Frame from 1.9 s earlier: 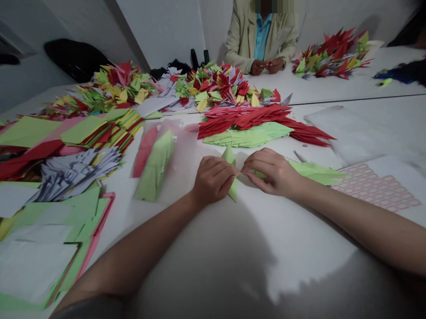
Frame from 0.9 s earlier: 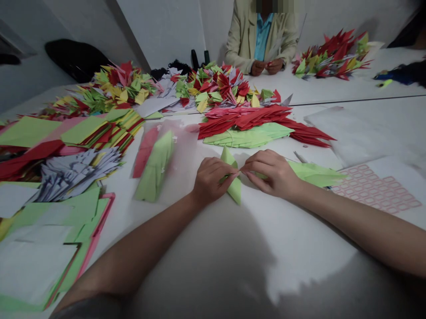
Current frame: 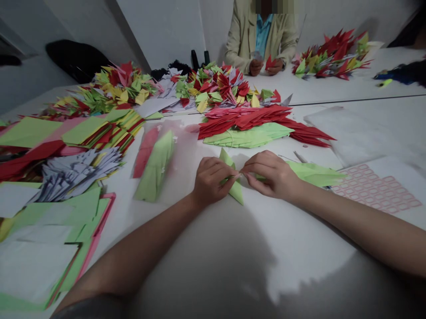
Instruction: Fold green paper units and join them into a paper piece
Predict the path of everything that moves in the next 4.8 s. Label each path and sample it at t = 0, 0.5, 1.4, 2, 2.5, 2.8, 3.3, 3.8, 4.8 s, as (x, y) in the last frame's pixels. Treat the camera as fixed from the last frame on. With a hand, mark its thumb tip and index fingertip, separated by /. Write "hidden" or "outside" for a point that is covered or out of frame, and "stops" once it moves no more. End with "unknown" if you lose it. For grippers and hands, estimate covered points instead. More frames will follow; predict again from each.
green folded paper piece: (232, 175) (232, 175) (233, 176) (235, 174) (237, 165) (239, 172) (242, 184) (241, 188) (247, 175)
left hand: (236, 176)/(236, 177) (235, 174)/(235, 174) (236, 175)/(235, 163) (230, 170)/(235, 158) (232, 169)/(235, 161) (239, 177)/(238, 174) (238, 180)/(239, 176) (240, 186)/(243, 186) (239, 177)/(239, 176)
right hand: (248, 179)/(244, 177) (248, 177)/(243, 175) (255, 167)/(254, 154) (249, 166)/(246, 166) (245, 167)/(253, 171) unknown

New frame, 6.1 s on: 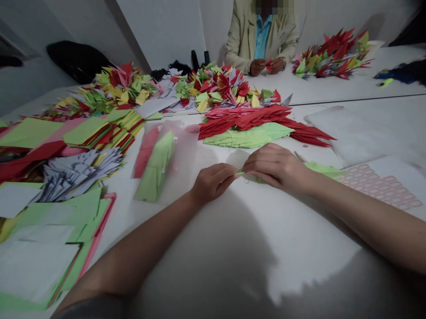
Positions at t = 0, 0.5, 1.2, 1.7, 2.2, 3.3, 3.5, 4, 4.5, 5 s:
green folded paper piece: (240, 174) (241, 176) (248, 172) (243, 176) (248, 167) (241, 168) (242, 166) (239, 170) (239, 175) (240, 176)
left hand: (236, 179)/(239, 177) (238, 182)/(241, 182) (237, 178)/(238, 175) (237, 180)/(241, 179) (236, 176)/(238, 172) (241, 179)/(229, 184) (240, 177)/(231, 182) (239, 176)/(235, 177) (235, 173)/(236, 177) (235, 175)/(235, 180)
right hand: (252, 175)/(245, 175) (248, 178)/(244, 177) (248, 177)/(245, 173) (253, 176)/(244, 176) (251, 173)/(248, 165) (245, 172)/(252, 176) (247, 169)/(255, 177) (248, 171)/(246, 168) stops

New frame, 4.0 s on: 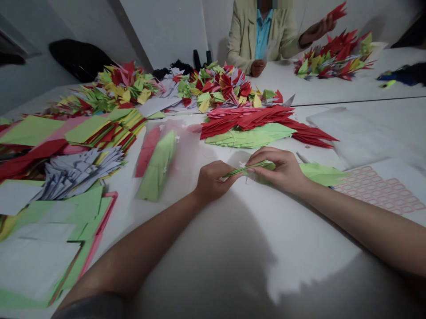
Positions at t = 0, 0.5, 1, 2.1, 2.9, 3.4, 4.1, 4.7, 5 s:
green folded paper piece: (241, 170) (241, 175) (242, 176) (236, 174) (239, 172) (238, 178) (246, 176) (246, 168) (241, 159)
left hand: (241, 176)/(237, 177) (237, 173)/(238, 177) (237, 175)/(237, 180) (229, 159)/(236, 166) (238, 176)/(237, 176) (242, 181)/(242, 179) (240, 180)/(247, 177) (235, 173)/(238, 170) (231, 167)/(233, 165)
right hand: (251, 171)/(248, 168) (250, 171)/(250, 169) (252, 171)/(250, 171) (253, 173)/(246, 170) (254, 172)/(247, 171) (250, 178)/(247, 177) (258, 176)/(254, 175) (258, 169)/(254, 166) (254, 157)/(256, 151)

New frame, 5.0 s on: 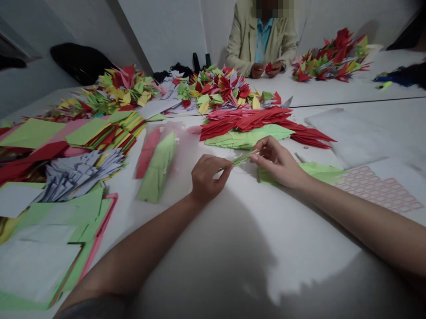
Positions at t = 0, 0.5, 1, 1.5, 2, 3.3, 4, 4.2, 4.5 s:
green folded paper piece: (240, 159) (241, 158) (241, 160) (238, 166) (240, 170) (236, 168) (236, 169) (234, 173) (235, 184)
left hand: (230, 168)/(232, 166) (229, 165)/(230, 162) (226, 165)/(228, 164) (238, 173)/(232, 174) (241, 176)/(230, 181) (234, 169)/(233, 166) (235, 171)/(233, 170) (242, 177)/(235, 181) (246, 188)/(244, 189)
right hand: (253, 158)/(255, 151) (257, 151)/(255, 166) (259, 159)/(250, 150) (252, 168)/(248, 164) (252, 170)/(248, 169) (250, 166)/(248, 167) (251, 172)/(249, 167) (250, 172)/(250, 173) (249, 181)/(250, 184)

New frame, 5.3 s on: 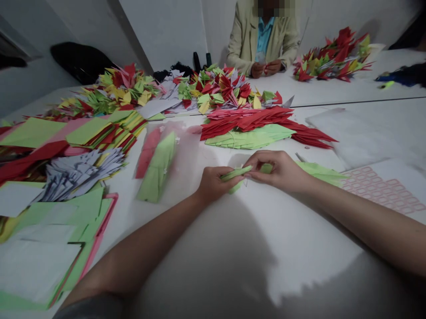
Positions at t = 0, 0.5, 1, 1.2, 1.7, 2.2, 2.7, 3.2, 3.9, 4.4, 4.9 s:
green folded paper piece: (236, 175) (239, 168) (239, 172) (242, 167) (244, 172) (245, 179) (242, 170) (242, 171) (241, 166) (234, 162) (239, 167)
left hand: (243, 179)/(234, 186) (238, 169)/(235, 169) (239, 173)/(238, 171) (234, 168)/(232, 166) (239, 174)/(238, 174) (242, 181)/(244, 181) (232, 171)/(234, 170) (241, 177)/(236, 176) (240, 177)/(232, 180) (238, 172)/(233, 175) (243, 182)/(235, 184)
right hand: (248, 176)/(247, 172) (257, 164)/(254, 163) (257, 170)/(253, 167) (259, 165)/(256, 163) (256, 171)/(253, 170) (253, 179)/(252, 179) (263, 164)/(263, 164) (252, 178)/(246, 165) (246, 177)/(253, 179) (247, 172)/(249, 164) (248, 177)/(250, 178)

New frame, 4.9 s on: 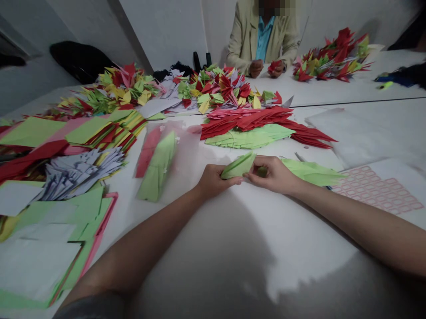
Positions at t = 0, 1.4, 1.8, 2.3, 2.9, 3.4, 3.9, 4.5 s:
green folded paper piece: (238, 167) (238, 170) (239, 176) (241, 177) (243, 172) (244, 172) (242, 173) (241, 175)
left hand: (242, 181)/(235, 183) (236, 174)/(240, 168) (239, 177)/(242, 174) (240, 179)/(240, 178) (237, 177)/(241, 174) stops
right hand: (248, 176)/(250, 178) (249, 170)/(248, 168) (248, 178)/(245, 175) (247, 181)/(246, 177) (254, 174)/(252, 171) (250, 175)/(248, 172) (251, 173)/(245, 171) (250, 177)/(246, 176)

